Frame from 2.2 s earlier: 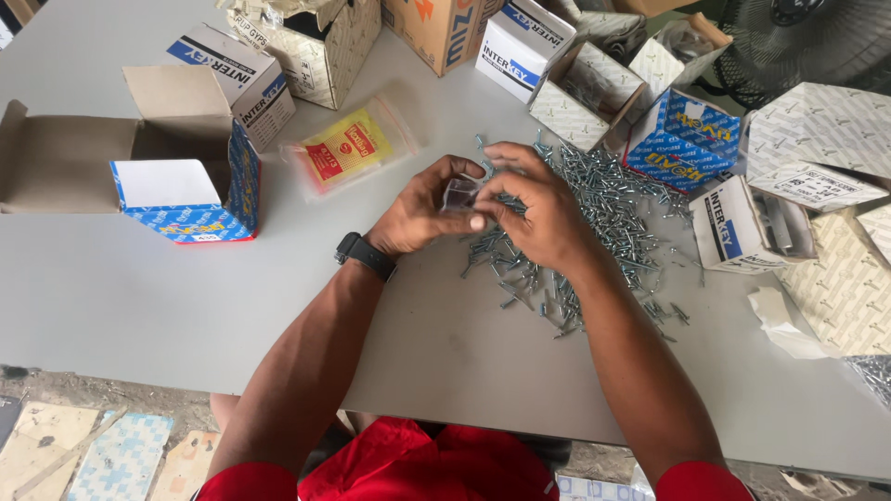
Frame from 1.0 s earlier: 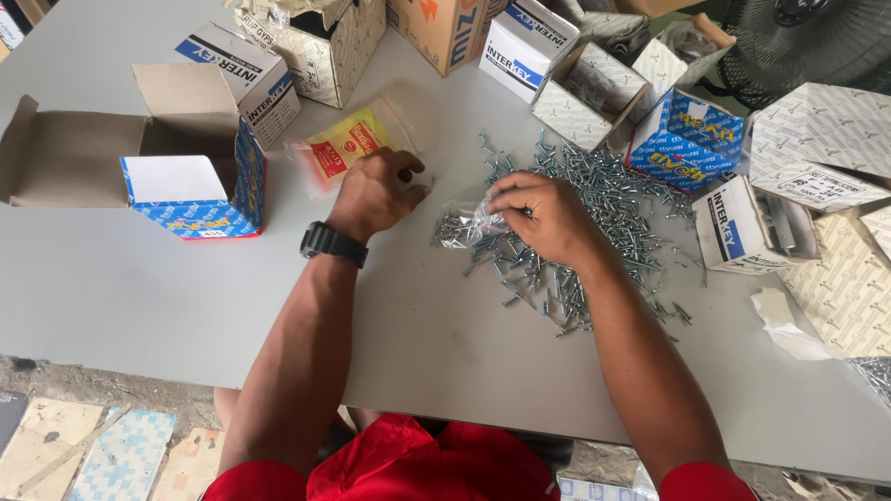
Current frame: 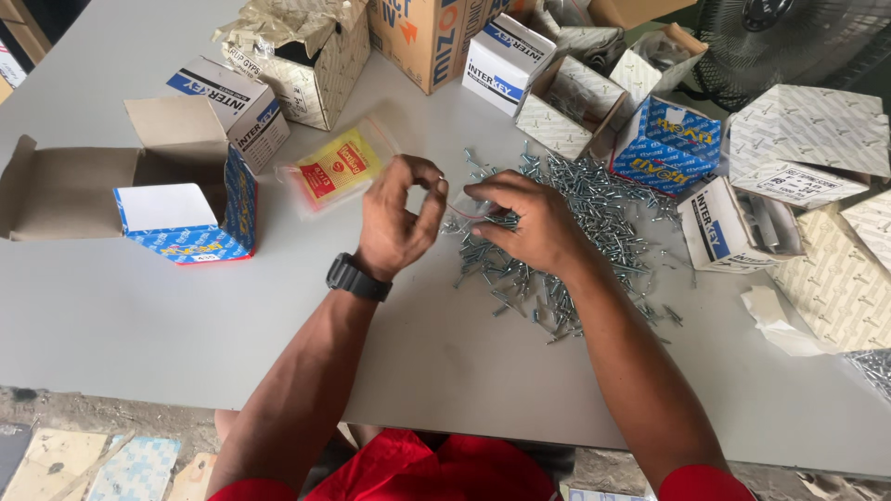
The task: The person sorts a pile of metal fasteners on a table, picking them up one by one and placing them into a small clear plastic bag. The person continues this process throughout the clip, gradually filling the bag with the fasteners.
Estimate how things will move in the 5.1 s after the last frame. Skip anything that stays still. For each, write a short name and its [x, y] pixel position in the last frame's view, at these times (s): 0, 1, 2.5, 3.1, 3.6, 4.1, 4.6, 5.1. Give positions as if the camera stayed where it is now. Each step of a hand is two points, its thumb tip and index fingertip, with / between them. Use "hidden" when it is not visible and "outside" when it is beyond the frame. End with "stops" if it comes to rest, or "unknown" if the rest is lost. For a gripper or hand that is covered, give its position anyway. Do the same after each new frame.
small clear zip bag of screws: [469, 213] [489, 172] [454, 187] stops
handful of metal screws: hidden hidden hidden hidden [563, 232] [584, 237] [563, 249] [576, 236]
left hand: [441, 182]/[439, 181] [473, 215]/[460, 166] [428, 136]/[435, 149] [430, 142]/[444, 150] stops
right hand: [477, 229]/[465, 193] [513, 172]/[515, 143] [526, 202]/[522, 186] [540, 258]/[533, 249] [567, 246]/[561, 240] [554, 249]/[556, 240] [550, 253]/[543, 246] [555, 245]/[553, 243]

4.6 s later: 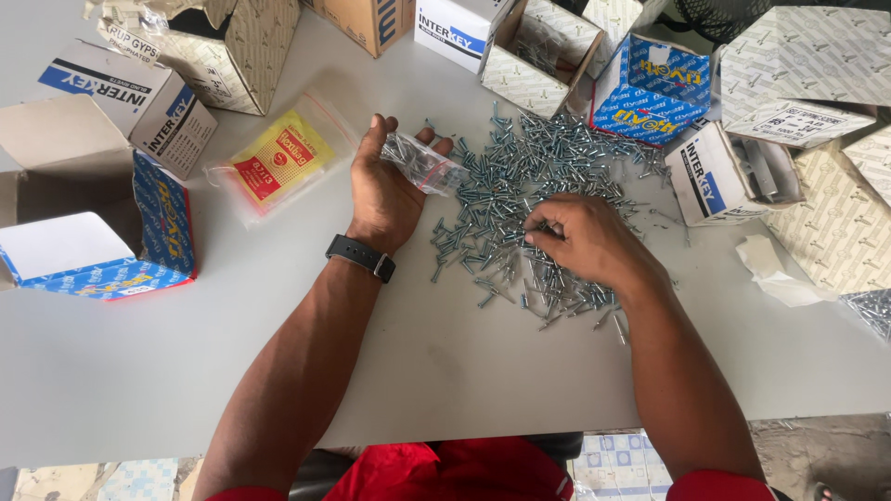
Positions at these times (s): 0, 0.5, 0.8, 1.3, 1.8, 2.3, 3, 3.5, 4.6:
handful of metal screws: [546, 228] [559, 213] [555, 216] [577, 218] [552, 218] [571, 220] [574, 213] [545, 215] [553, 213]
right hand: [532, 234]/[524, 227] [537, 226]/[534, 223] [559, 208]/[552, 202] [571, 187]/[554, 199] [535, 218]/[532, 218] [557, 187]/[550, 204] [569, 187]/[553, 197] [527, 222]/[530, 214] [535, 213]/[532, 210]

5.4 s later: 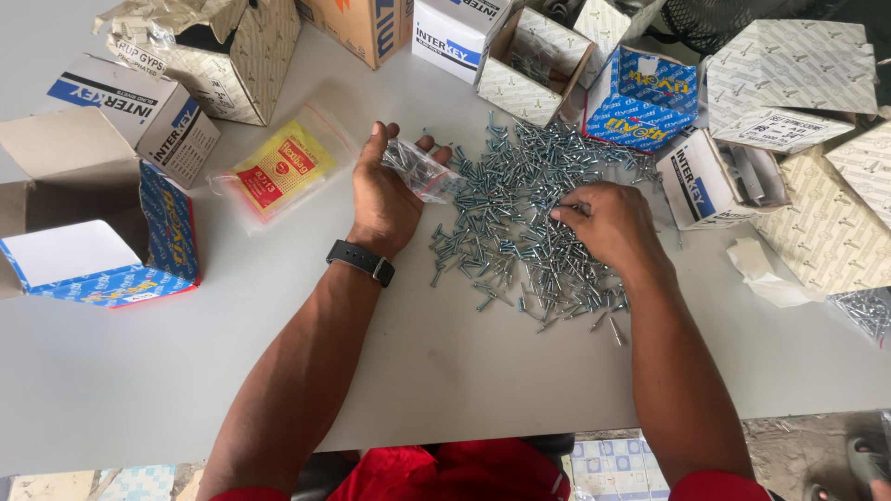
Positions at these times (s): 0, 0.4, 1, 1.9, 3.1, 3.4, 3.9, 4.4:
handful of metal screws: [574, 209] [606, 207] [570, 207] [587, 219] [572, 210] [558, 216] [592, 205] [560, 212]
right hand: [559, 211]/[562, 204] [595, 166]/[591, 190] [553, 208]/[557, 203] [568, 225]/[563, 219] [556, 210]/[550, 201] [542, 219]/[543, 213] [584, 184]/[572, 189] [535, 217]/[540, 209]

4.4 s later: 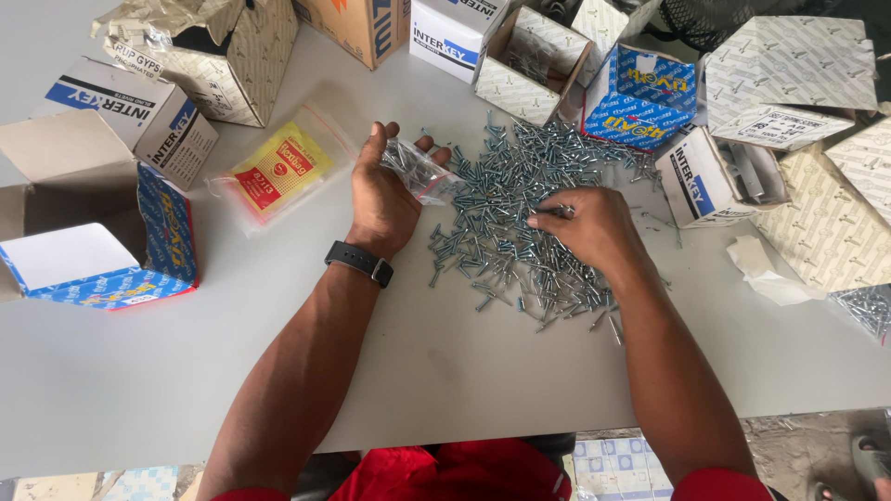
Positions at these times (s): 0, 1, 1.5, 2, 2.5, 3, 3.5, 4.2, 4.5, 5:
small clear zip bag of screws: [420, 171] [448, 173] [437, 166] [427, 165] [430, 156] [446, 164] [460, 177] [459, 179] [455, 177] [446, 174]
handful of metal screws: [560, 212] [547, 182] [493, 157] [481, 163] [471, 167] [489, 142] [507, 147] [484, 146] [485, 159] [460, 179]
left hand: [379, 125]/[398, 125] [410, 134]/[436, 141] [396, 130]/[432, 149] [390, 126]/[426, 148] [390, 122]/[422, 144] [494, 194]/[415, 98] [473, 202]/[457, 152] [476, 201]/[451, 164] [476, 200]/[450, 163] [466, 194]/[449, 162]
right hand: [535, 217]/[539, 208] [555, 139]/[535, 161] [533, 100]/[487, 151] [446, 171]/[452, 190] [449, 186]/[436, 152] [450, 134]/[458, 155] [502, 78]/[477, 106] [501, 93]/[482, 85] [479, 115]/[471, 90] [464, 139]/[448, 106]

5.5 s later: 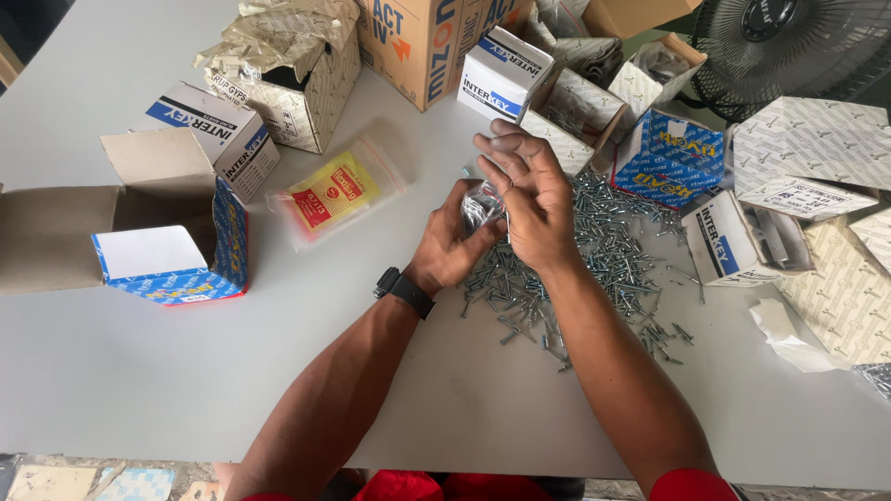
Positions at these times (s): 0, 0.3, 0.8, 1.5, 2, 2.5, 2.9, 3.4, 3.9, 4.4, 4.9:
handful of metal screws: hidden hidden hidden hidden [592, 235] [590, 243] [602, 219] [594, 240] [611, 234] [579, 254] [595, 246]
right hand: [508, 191]/[498, 149] [501, 193]/[495, 146] [575, 228]/[567, 209] [588, 229]/[585, 222] [595, 226]/[582, 218] [578, 245]/[575, 239] [607, 225]/[600, 224] [575, 235]/[573, 235] [614, 217]/[600, 223] [566, 257]/[564, 250] [584, 252]/[579, 254]

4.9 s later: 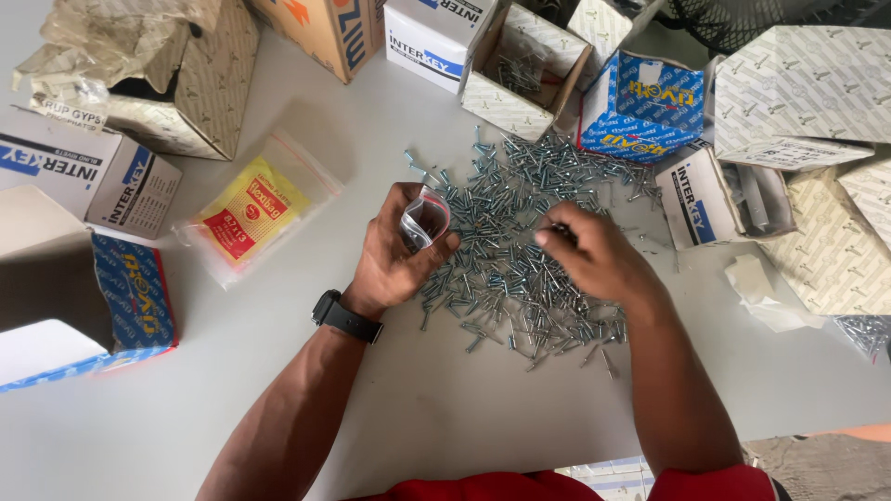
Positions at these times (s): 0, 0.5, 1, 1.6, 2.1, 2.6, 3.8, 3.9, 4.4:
handful of metal screws: [560, 231] [547, 235] [553, 230] [540, 243] [556, 230] [552, 242] [549, 228] [574, 215] [549, 234]
right hand: [548, 241]/[543, 241] [522, 241]/[523, 232] [531, 233]/[534, 227] [521, 244]/[512, 237] [529, 241]/[528, 240] [528, 253]/[533, 241] [536, 230]/[529, 227] [553, 216]/[547, 210] [546, 229]/[538, 223]

